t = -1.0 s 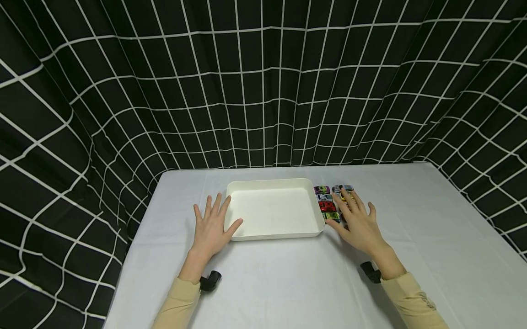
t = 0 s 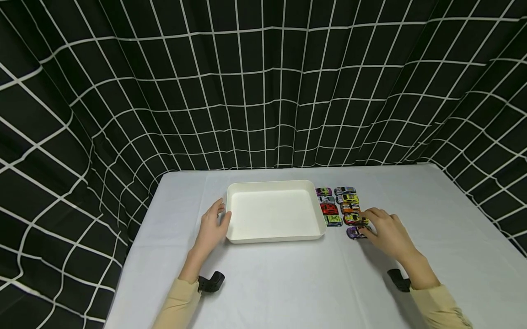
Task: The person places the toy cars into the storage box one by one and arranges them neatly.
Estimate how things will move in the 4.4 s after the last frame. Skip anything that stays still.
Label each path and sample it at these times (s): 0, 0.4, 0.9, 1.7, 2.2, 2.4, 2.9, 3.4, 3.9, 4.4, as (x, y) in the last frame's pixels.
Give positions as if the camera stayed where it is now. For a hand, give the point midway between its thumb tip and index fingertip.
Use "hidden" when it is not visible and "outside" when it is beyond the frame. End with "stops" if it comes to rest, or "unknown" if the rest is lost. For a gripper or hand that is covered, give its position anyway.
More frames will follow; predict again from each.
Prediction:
purple and white toy car: (357, 233) (359, 232) (359, 232) (356, 229) (342, 210) (330, 202) (301, 194) (278, 191) (260, 191) (247, 193)
right hand: (365, 223) (364, 231) (365, 231) (364, 229) (348, 211) (336, 205) (308, 196) (284, 193) (268, 193) (255, 195)

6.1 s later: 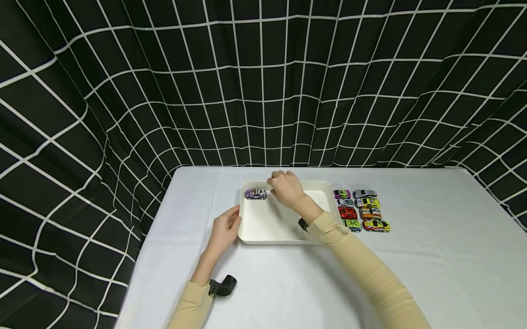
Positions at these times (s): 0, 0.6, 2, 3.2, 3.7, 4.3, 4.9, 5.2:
yellow toy car with black windows and pink nose: (375, 225) hidden (378, 225) (378, 221) (363, 210) (330, 197) (295, 197) (281, 200)
right hand: (276, 188) (330, 190) (384, 225) (385, 223) (370, 211) (338, 200) (303, 200) (290, 203)

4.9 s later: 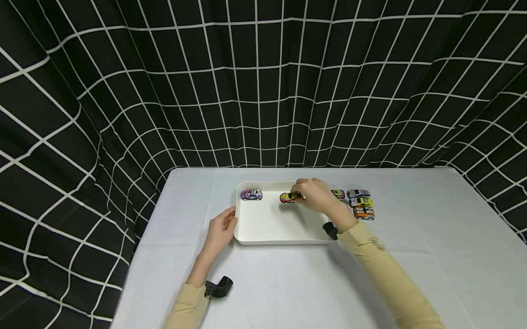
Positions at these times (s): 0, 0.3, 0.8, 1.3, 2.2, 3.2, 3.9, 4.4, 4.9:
yellow toy car with black windows and pink nose: (291, 197) (277, 200) (260, 202) (251, 203) stops
right hand: (298, 200) (286, 203) (269, 205) (259, 204) (261, 199) (330, 200) (369, 209) stops

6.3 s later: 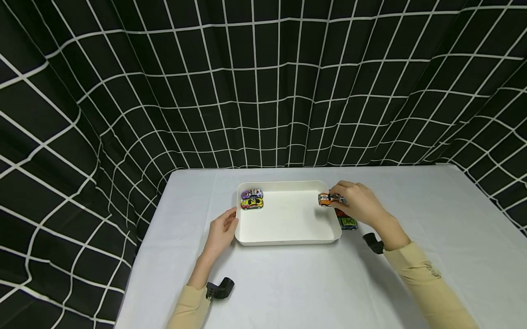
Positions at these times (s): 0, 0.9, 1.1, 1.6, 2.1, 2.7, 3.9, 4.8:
orange and white toy car: (330, 199) (282, 204) (275, 207) (258, 213) (252, 214) stops
right hand: (336, 201) (287, 206) (280, 208) (263, 213) (257, 214) (255, 214) (328, 195) (369, 201)

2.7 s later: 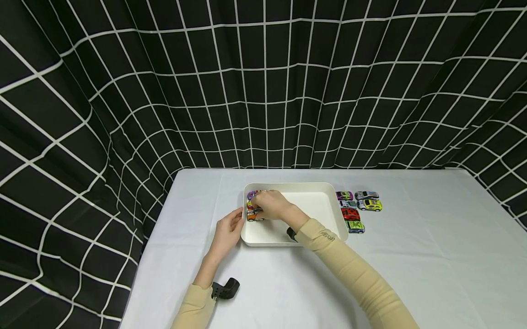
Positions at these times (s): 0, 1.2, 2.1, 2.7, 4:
lime-yellow toy car with grey hood: (370, 205) hidden (372, 204) (372, 204) (357, 197)
right hand: (261, 215) (336, 197) (377, 204) (378, 205) (363, 200)

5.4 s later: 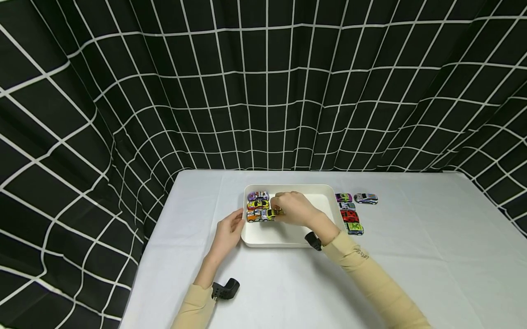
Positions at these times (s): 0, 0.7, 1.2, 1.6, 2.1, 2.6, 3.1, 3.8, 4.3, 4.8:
lime-yellow toy car with grey hood: (271, 215) (258, 223) stops
right hand: (280, 216) (267, 224) (265, 226) (265, 227) (275, 215) (325, 203) (365, 202) (376, 197) stops

